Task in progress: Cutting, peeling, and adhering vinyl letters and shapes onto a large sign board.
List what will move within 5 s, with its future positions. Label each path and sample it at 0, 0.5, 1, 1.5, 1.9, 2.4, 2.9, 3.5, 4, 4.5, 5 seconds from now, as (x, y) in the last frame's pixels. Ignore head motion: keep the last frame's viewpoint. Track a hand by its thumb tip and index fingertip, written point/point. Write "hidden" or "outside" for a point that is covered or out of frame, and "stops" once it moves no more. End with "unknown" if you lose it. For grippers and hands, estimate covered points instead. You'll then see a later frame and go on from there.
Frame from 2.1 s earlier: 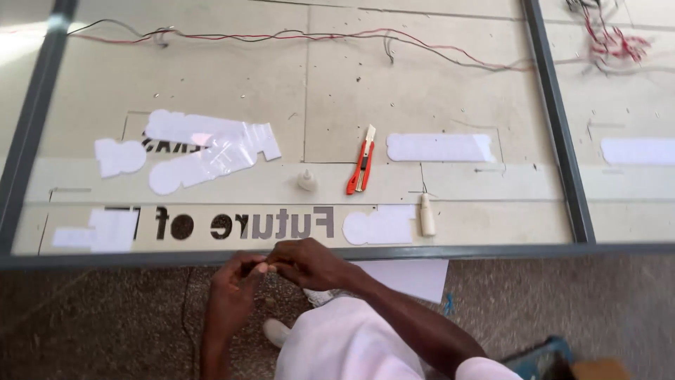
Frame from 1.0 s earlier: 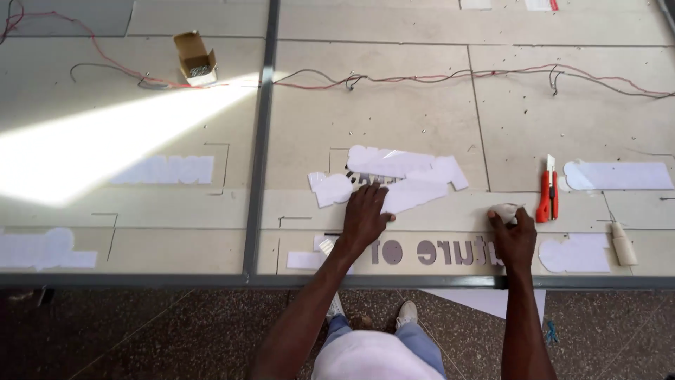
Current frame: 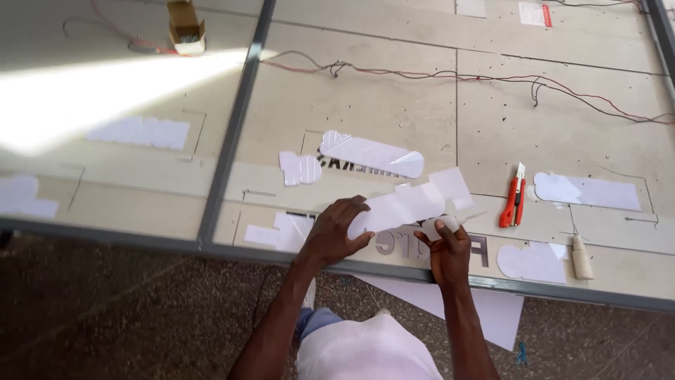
long white acrylic cutout with notched end: (409, 206) (405, 200) (380, 193) (408, 186) (440, 208) (448, 226) (431, 209) (439, 174) (451, 166) (456, 169) (455, 172)
small translucent glue bottle: (442, 226) (431, 233) (439, 237) (524, 264) (537, 269) (526, 252) (554, 250) (514, 252) (507, 247) (504, 247) (511, 248)
left hand: (371, 233)/(370, 209) (356, 229)/(366, 200) (358, 224)/(367, 203) (395, 228)/(395, 207) (394, 230)/(399, 194) (394, 235)/(412, 202) (390, 233)/(394, 200) (413, 212)/(410, 187) (413, 203)/(414, 184) stops
right hand: (439, 223)/(438, 214) (420, 219)/(431, 221) (426, 235)/(451, 220) (519, 258)/(522, 260) (544, 267)/(537, 262) (519, 250)/(529, 246) (541, 244)/(555, 247) (502, 247)/(512, 246) (493, 241)/(505, 242) (492, 240)/(504, 243) (499, 241)/(510, 245)

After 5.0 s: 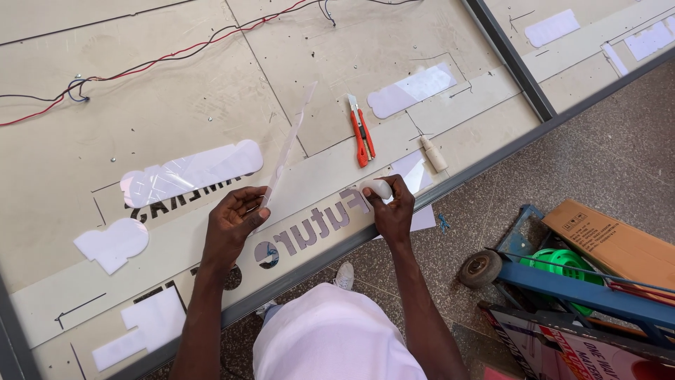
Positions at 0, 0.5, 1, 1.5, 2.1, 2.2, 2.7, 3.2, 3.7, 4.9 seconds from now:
long white acrylic cutout with notched end: (286, 150) (289, 150) (291, 151) (305, 161) (317, 176) stops
small translucent glue bottle: (377, 189) (382, 187) (388, 188) (394, 195) (402, 207) (404, 206) (399, 210) (388, 208) (393, 212) (379, 207)
left hand: (267, 213)/(258, 189) (267, 213)/(259, 190) (270, 213)/(261, 190) (277, 220)/(268, 195) (286, 228)/(278, 201) stops
right hand: (364, 188)/(375, 186) (369, 185)/(380, 184) (375, 184)/(388, 185) (382, 190)/(395, 194) (388, 202)/(401, 204) (388, 203)/(402, 205) (384, 210)/(397, 208) (375, 208)/(388, 207) (377, 211)/(391, 210) (362, 208)/(376, 205)

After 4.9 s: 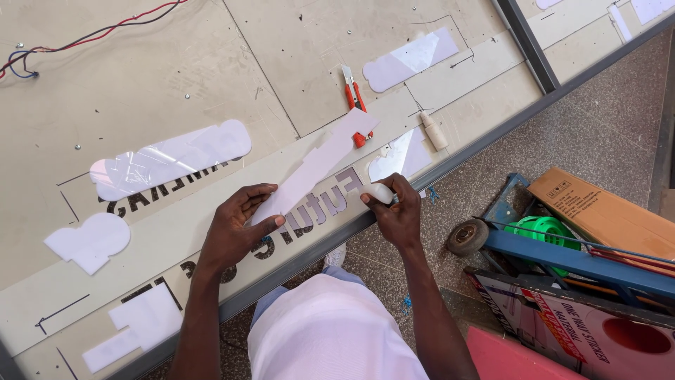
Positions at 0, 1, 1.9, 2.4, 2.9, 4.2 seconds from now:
small translucent glue bottle: (379, 193) (369, 184) (360, 183) (357, 190) (361, 197) (338, 191)
right hand: (361, 195)/(376, 192) (352, 185)/(367, 180) (346, 183)/(359, 180) (342, 193)/(356, 189) (346, 200)/(360, 197) (322, 194)/(337, 190)

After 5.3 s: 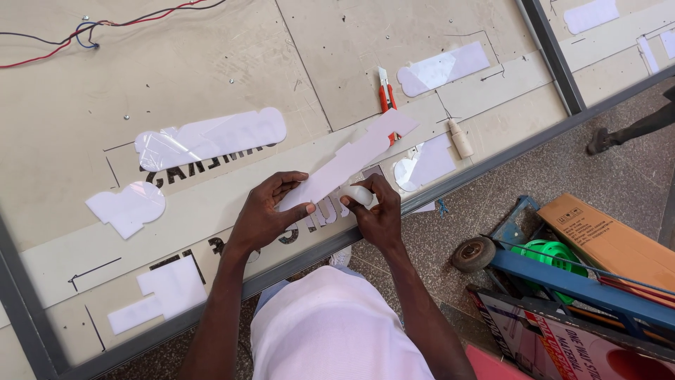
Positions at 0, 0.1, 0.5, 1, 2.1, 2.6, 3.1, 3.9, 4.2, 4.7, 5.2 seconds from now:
long white acrylic cutout with notched end: (347, 161) (345, 161) (344, 161) (323, 159) (274, 160) (276, 162) (273, 165) (272, 166) (274, 165) stops
small translucent glue bottle: (358, 195) (355, 196) (348, 201) (355, 214) (345, 217) (349, 231) (334, 210) (320, 211) (318, 214) (303, 217) (296, 233)
left hand: (314, 208)/(305, 180) (313, 208)/(304, 179) (312, 208)/(303, 179) (295, 214)/(281, 181) (253, 219)/(236, 194) (254, 220)/(237, 195) stops
right hand: (342, 197)/(355, 192) (339, 198)/(353, 193) (334, 203)/(347, 197) (338, 217)/(352, 211) (329, 220)/(344, 215) (333, 234)/(346, 228) (319, 213)/(334, 209) (303, 214)/(319, 208) (300, 218)/(316, 212) (287, 222)/(301, 215) (281, 239)/(292, 229)

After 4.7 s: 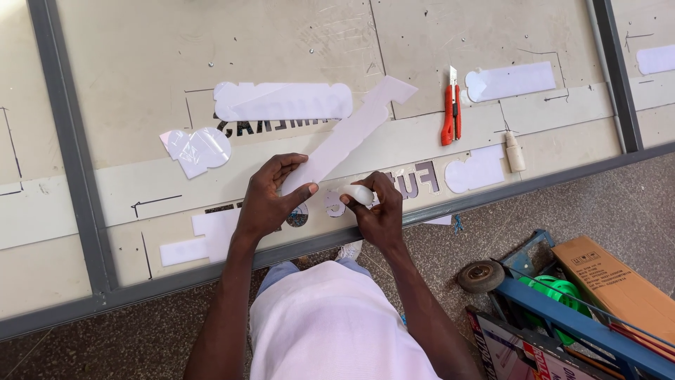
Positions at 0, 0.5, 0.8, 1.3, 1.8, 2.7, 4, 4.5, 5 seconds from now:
long white acrylic cutout with notched end: (344, 138) (349, 140) (350, 145) (352, 150) (352, 151) (356, 157) stops
small translucent glue bottle: (359, 194) (351, 207) (355, 215) (364, 215) (369, 217) (367, 222) (382, 211) (387, 221) (396, 217)
left hand: (315, 188)/(303, 163) (317, 189)/(306, 164) (318, 199)/(306, 173) (322, 204)/(311, 179) stops
right hand: (342, 196)/(357, 192) (335, 210)/(348, 204) (339, 217)/(350, 209) (348, 216)/(358, 209) (353, 216)/(364, 210) (352, 224)/(364, 218) (367, 210)/(382, 207) (370, 221)/(384, 216) (379, 218)/(393, 213)

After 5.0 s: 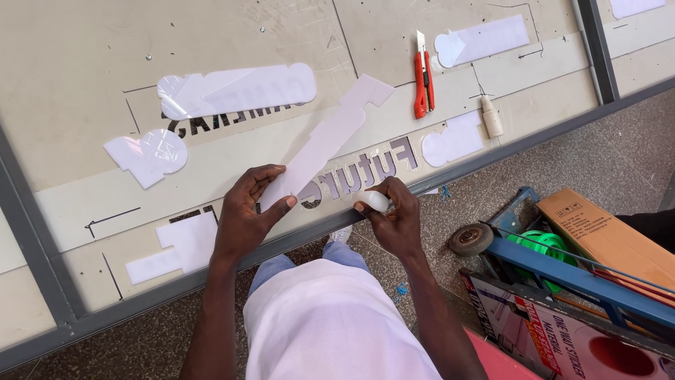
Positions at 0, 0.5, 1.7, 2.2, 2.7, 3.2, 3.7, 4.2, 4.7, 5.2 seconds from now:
small translucent glue bottle: (373, 201) (381, 200) (396, 195) (393, 182) (404, 189) (401, 192) (407, 188) (404, 175) (413, 187) (418, 187)
right hand: (356, 203)/(369, 196) (363, 203)/(377, 198) (378, 194)/(393, 191) (377, 179)/(392, 177) (385, 188)/(399, 185) (384, 193)/(399, 190) (391, 186)/(407, 185) (388, 173)/(405, 172) (395, 186)/(411, 183) (399, 185)/(415, 184)

